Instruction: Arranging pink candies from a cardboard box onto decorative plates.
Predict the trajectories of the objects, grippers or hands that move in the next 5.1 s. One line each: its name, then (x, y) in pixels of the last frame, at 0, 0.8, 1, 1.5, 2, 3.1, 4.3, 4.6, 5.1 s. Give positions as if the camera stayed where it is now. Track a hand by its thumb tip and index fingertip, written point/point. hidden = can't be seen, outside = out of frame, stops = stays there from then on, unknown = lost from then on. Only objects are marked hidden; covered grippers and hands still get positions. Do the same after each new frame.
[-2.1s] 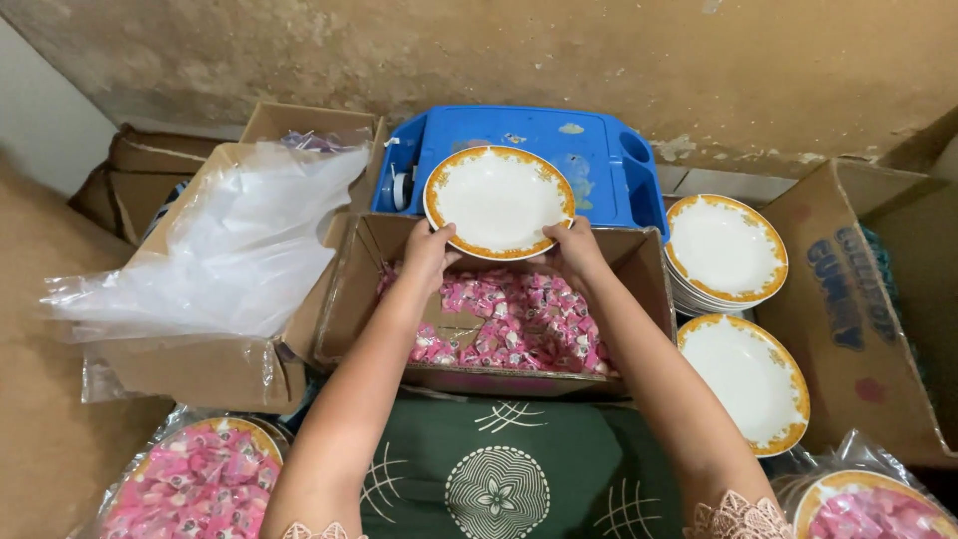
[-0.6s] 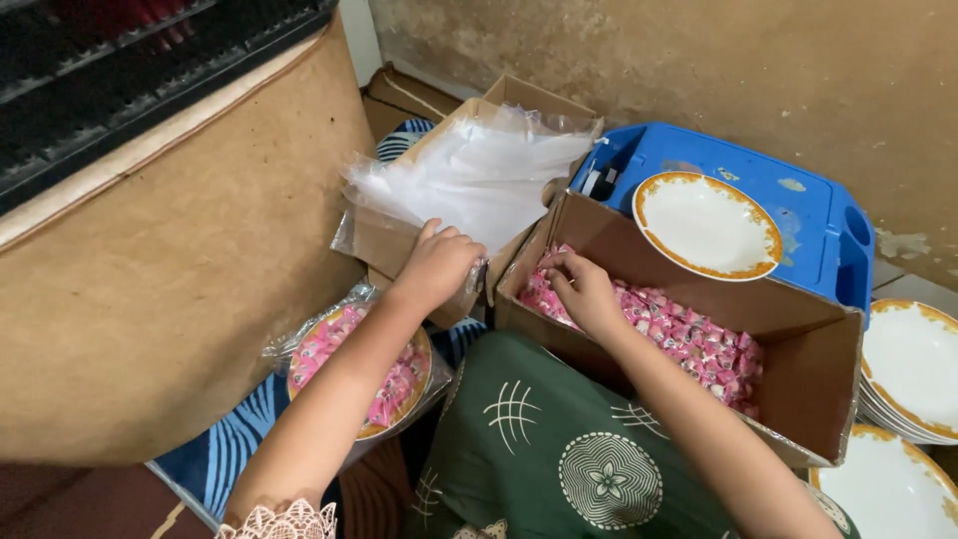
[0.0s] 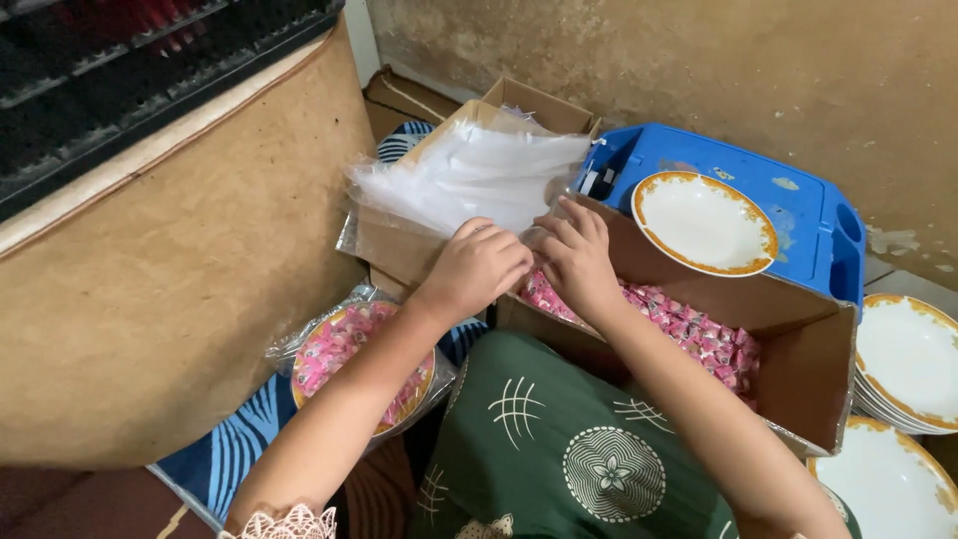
clear plastic bag: (501, 232) (846, 177) (881, 211) (848, 288) (875, 286) outside (862, 130) (843, 115) (784, 114)
left hand: (531, 269)/(526, 262) (560, 243)/(521, 183) (616, 249)/(589, 204) (644, 273)/(652, 266) (635, 283)/(609, 249) (670, 291)/(671, 277) (645, 212)/(641, 201) (646, 196)/(641, 182) (647, 171)/(650, 152)
right hand: (542, 253)/(535, 245) (902, 160)/(878, 155) (943, 171)/(919, 165) (910, 260)/(876, 264) (765, 341)/(798, 312) (678, 311)/(688, 300) (799, 267)/(813, 277) (783, 244)/(785, 254) (764, 213)/(773, 229)

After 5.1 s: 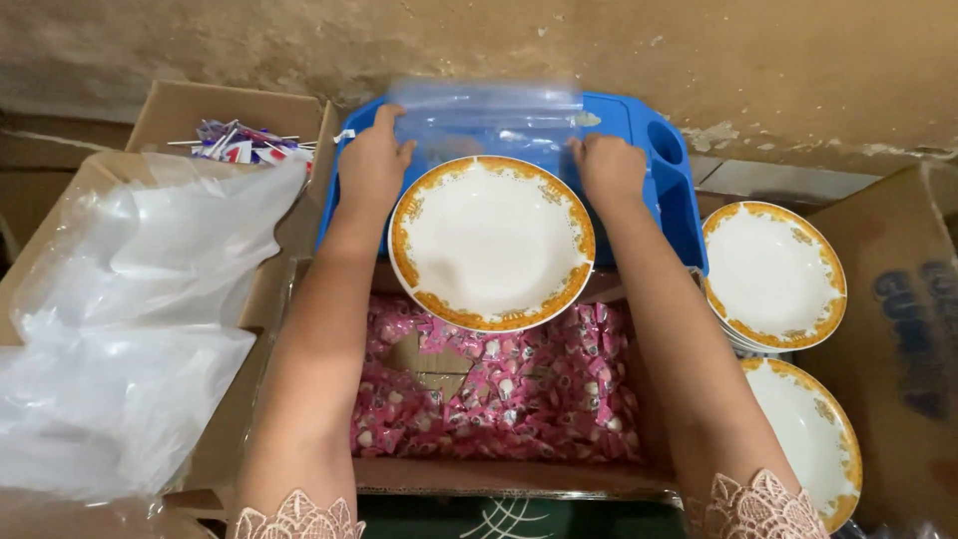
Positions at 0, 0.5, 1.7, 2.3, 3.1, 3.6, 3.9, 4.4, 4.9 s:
white plate with orange rim: (491, 243) (491, 243) (483, 257) (508, 219) (525, 224) stops
clear plastic bag: (486, 123) (476, 109) (515, 124) stops
left hand: (409, 147)/(400, 119) (408, 143)/(397, 121) (388, 200)/(397, 181) (410, 234)/(406, 212) (431, 260)/(417, 262) (416, 351)/(392, 315) (423, 401)/(405, 381) (518, 341)/(494, 289) (465, 317)/(468, 309)
right hand: (574, 143)/(591, 159) (563, 131)/(580, 153) (547, 204)/(551, 176) (593, 197)/(600, 183) (634, 222)/(627, 217) (562, 358)/(572, 316) (561, 388)/(563, 329) (530, 360)/(526, 303) (541, 311)/(547, 312)

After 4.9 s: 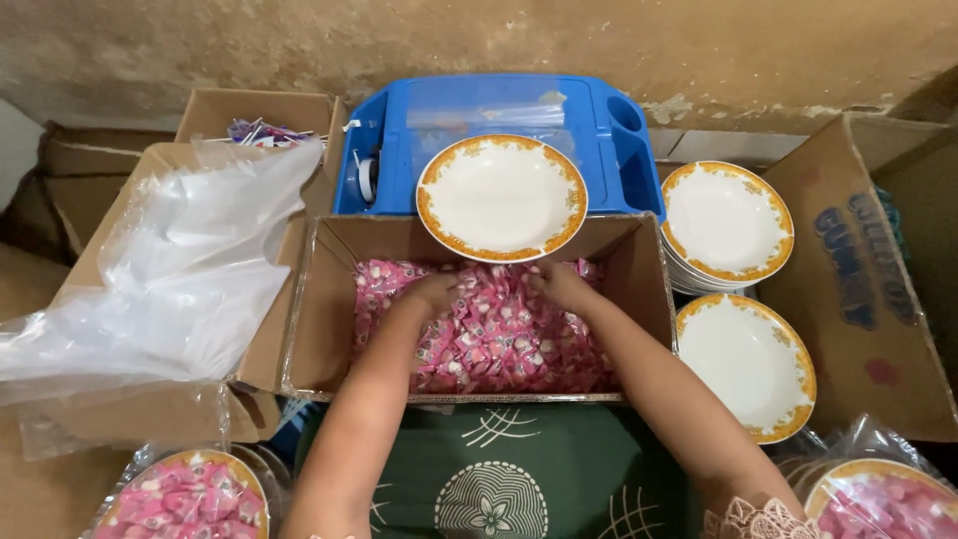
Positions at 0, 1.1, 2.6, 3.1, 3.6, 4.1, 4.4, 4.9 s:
pink wrapped candy: hidden (540, 256) (498, 164) stops
pink wrapped candy: hidden (534, 259) (491, 221) (491, 221) (479, 214) (477, 189) (477, 175) (477, 175)
pink wrapped candy: hidden hidden hidden (505, 259) (496, 227) (519, 195) (535, 184) (535, 184)
pink wrapped candy: hidden hidden hidden (496, 264) (493, 230) (508, 212) (517, 201) (517, 201)
left hand: (460, 289)/(463, 285) (536, 258)/(549, 253) (473, 298)/(477, 280) (464, 268)/(456, 265) (464, 283)/(459, 283) (452, 282)/(451, 283) (460, 333)/(451, 319) (459, 313)/(456, 314)
right hand: (529, 280)/(536, 283) (537, 276)/(534, 275) (527, 292)/(514, 282) (508, 274)/(477, 266) (483, 231)/(490, 218) (453, 242)/(473, 226) (453, 285)/(473, 282) (489, 353)/(481, 305)

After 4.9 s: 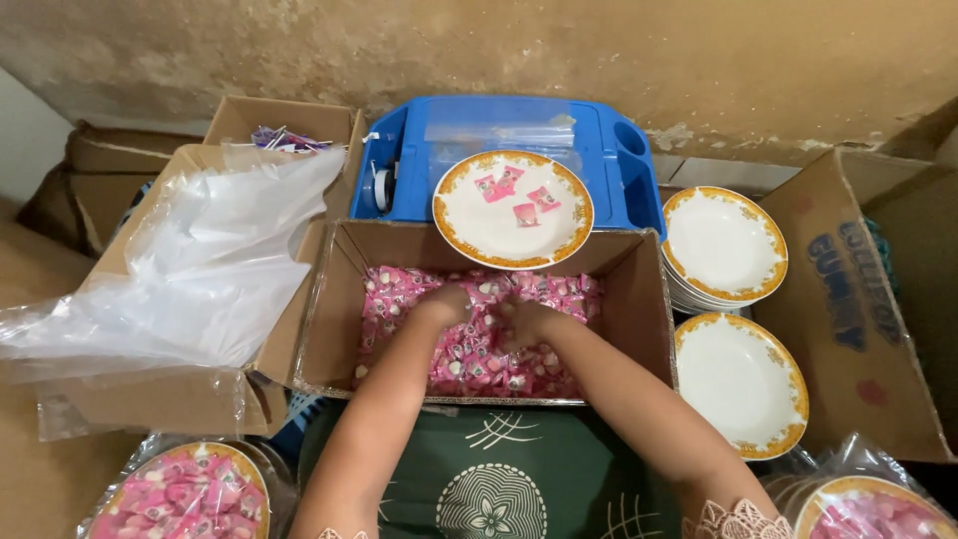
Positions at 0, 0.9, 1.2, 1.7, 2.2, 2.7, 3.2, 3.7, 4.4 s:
pink wrapped candy: hidden hidden hidden hidden (538, 275) (526, 228) stops
left hand: (465, 319)/(462, 320) (477, 327)/(486, 324) (487, 311)/(490, 291) (476, 304)/(477, 301) (534, 281)/(547, 278) (509, 250)/(522, 236) (484, 350)/(485, 315) (479, 304)/(482, 285) (457, 284)/(460, 281)
right hand: (495, 358)/(488, 311) (512, 322)/(505, 308) (514, 311)/(500, 299) (514, 293)/(520, 294) (519, 311)/(510, 292) (520, 312)/(518, 303) (521, 292)/(522, 294) (522, 287)/(517, 270) (485, 295)/(463, 284)

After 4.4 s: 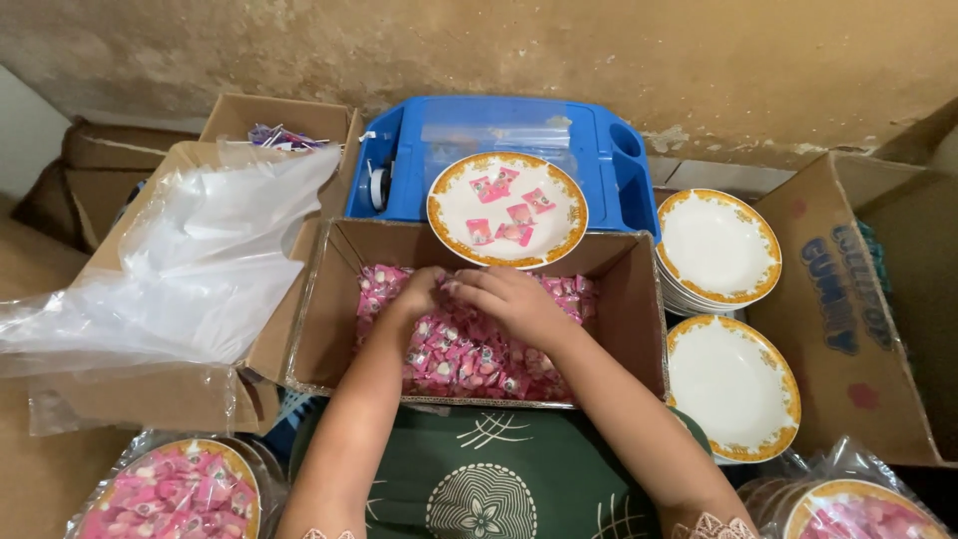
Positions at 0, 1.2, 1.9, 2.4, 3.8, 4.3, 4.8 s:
pink wrapped candy: hidden hidden hidden (484, 217) (512, 225) stops
left hand: (450, 287)/(452, 284) (453, 299)/(463, 285) (450, 300)/(462, 287) (452, 298)/(465, 285) (484, 299)/(494, 291) (485, 252)/(493, 223) (478, 248)/(481, 224)
right hand: (472, 297)/(450, 287) (516, 214)/(526, 203) (453, 198)/(458, 180) (484, 244)/(488, 237) (529, 344)/(518, 334) (534, 342)/(531, 331) (528, 332)/(512, 332)

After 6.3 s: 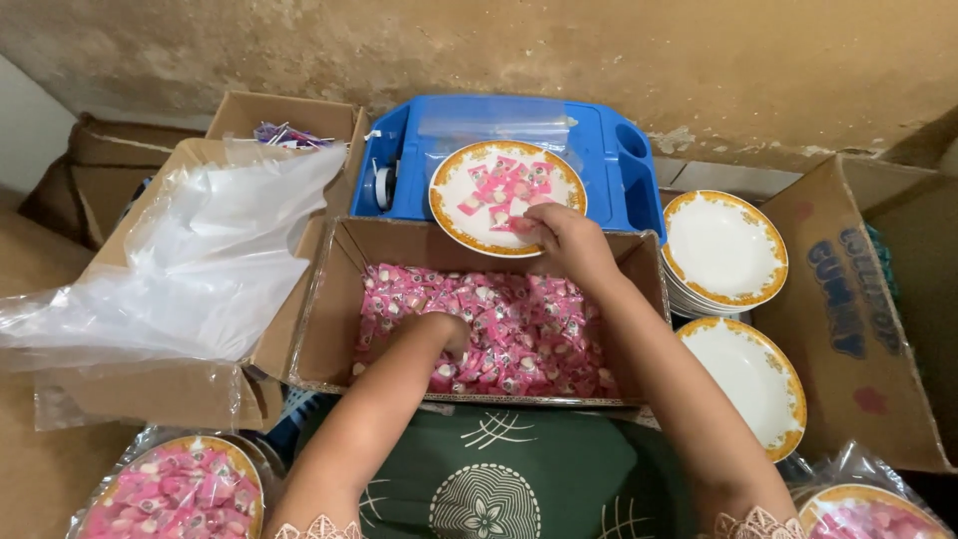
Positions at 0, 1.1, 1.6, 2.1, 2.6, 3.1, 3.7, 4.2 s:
pink wrapped candy: hidden hidden hidden hidden (514, 253) (511, 232) stops
left hand: (453, 370)/(455, 358) (457, 372)/(463, 365) (459, 368)/(465, 360) (468, 299)/(474, 292) (510, 265)/(525, 255) (501, 259)/(510, 240) (461, 368)/(470, 352) (469, 373)/(472, 361)
right hand: (536, 231)/(524, 219) (471, 220)/(464, 195) (471, 241)/(471, 218) (499, 368)/(492, 321) (515, 379)/(497, 360) (510, 365)/(501, 358) (507, 353)/(497, 347) (497, 322)/(485, 311)

